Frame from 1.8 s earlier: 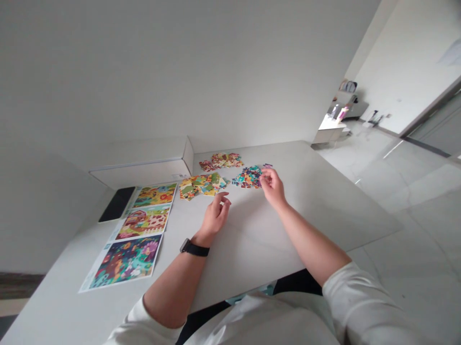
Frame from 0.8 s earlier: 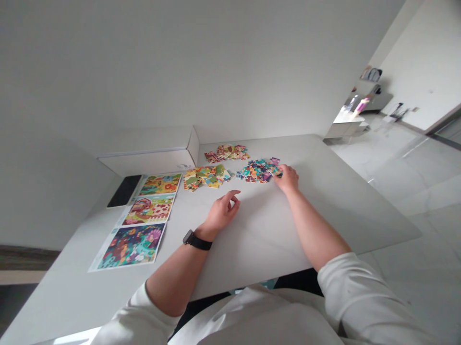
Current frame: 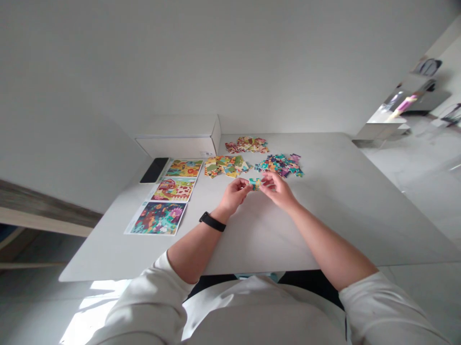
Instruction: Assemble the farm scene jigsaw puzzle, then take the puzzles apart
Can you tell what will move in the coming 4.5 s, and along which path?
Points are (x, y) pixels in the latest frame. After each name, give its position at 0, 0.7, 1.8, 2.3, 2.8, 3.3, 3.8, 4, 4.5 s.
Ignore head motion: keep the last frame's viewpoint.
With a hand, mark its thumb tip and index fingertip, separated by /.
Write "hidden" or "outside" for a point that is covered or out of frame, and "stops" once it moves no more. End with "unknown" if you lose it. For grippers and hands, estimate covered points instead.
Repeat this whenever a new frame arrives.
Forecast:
teal and yellow puzzle piece: (255, 183) (261, 186) (282, 211) (282, 213) stops
purple and teal puzzle piece: hidden hidden hidden hidden (299, 173) (301, 177) (289, 184) (283, 187) (270, 181)
left hand: (256, 185)/(249, 186) (257, 185)/(253, 190) (270, 228)/(279, 217) (271, 232)/(279, 222) (270, 228)/(281, 222) (267, 212)/(279, 209) (267, 212)/(278, 206) (267, 211)/(277, 205) (262, 191)/(258, 188)
right hand: (260, 187)/(261, 176) (263, 183)/(264, 182) (285, 209)/(282, 207) (286, 214)/(283, 209) (311, 174)/(307, 171) (302, 179)/(305, 178) (289, 189)/(285, 182) (284, 194)/(279, 184) (271, 181)/(272, 180)

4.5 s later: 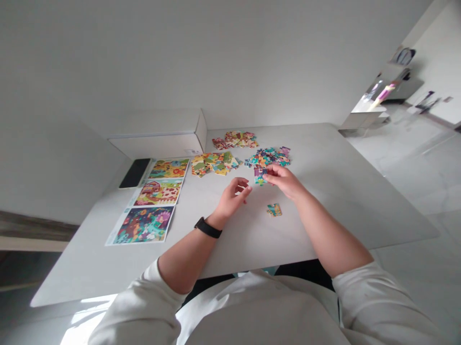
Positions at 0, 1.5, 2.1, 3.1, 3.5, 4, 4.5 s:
purple and teal puzzle piece: (261, 176) (270, 196) (271, 197) (270, 201) stops
left hand: (253, 188)/(249, 185) (263, 209)/(267, 207) (266, 220)/(272, 213) (265, 225)/(274, 219) (267, 225)/(277, 210) (268, 225)/(275, 212) (240, 186)/(243, 182)
right hand: (261, 177)/(262, 175) (272, 197)/(273, 193) (273, 198)/(273, 195) (274, 203)/(272, 198) (275, 202)/(273, 198) (272, 189)/(273, 188) (281, 176)/(279, 176)

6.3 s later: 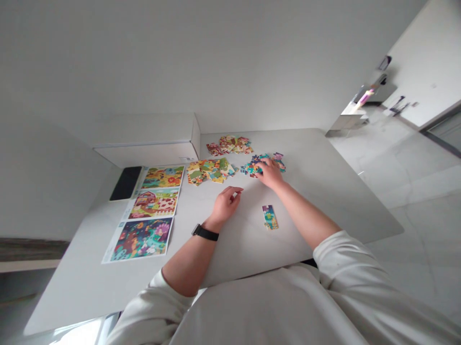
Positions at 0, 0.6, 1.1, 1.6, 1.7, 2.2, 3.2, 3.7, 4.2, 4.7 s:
orange and teal puzzle piece: hidden (261, 171) (251, 195) (255, 200) (256, 202) (256, 202) (245, 198) (240, 197) stops
left hand: (238, 195)/(243, 192) (238, 198)/(244, 192) (247, 200)/(245, 190) (253, 206)/(249, 195) (254, 207)/(250, 197) (252, 207)/(250, 196) (240, 203)/(245, 198) (238, 200)/(241, 199) (217, 187)/(219, 183) (230, 194)/(234, 190)
right hand: (257, 173)/(254, 166) (261, 172)/(257, 168) (251, 197)/(251, 194) (257, 197)/(257, 196) (258, 197)/(258, 196) (257, 198)/(257, 197) (255, 192)/(253, 193) (258, 192)/(255, 193) (266, 188)/(262, 186) (261, 192)/(257, 190)

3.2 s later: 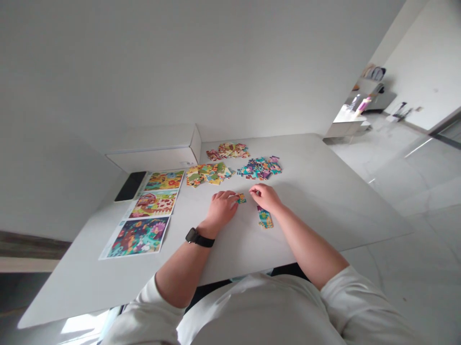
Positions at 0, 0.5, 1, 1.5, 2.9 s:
left hand: (236, 204)/(241, 199) (234, 201)/(238, 200) (213, 186)/(215, 183) (226, 194)/(230, 190) (234, 196)/(235, 194)
right hand: (251, 193)/(249, 194) (254, 193)/(251, 193) (262, 188)/(258, 186) (257, 192)/(254, 191) (252, 180)/(250, 173)

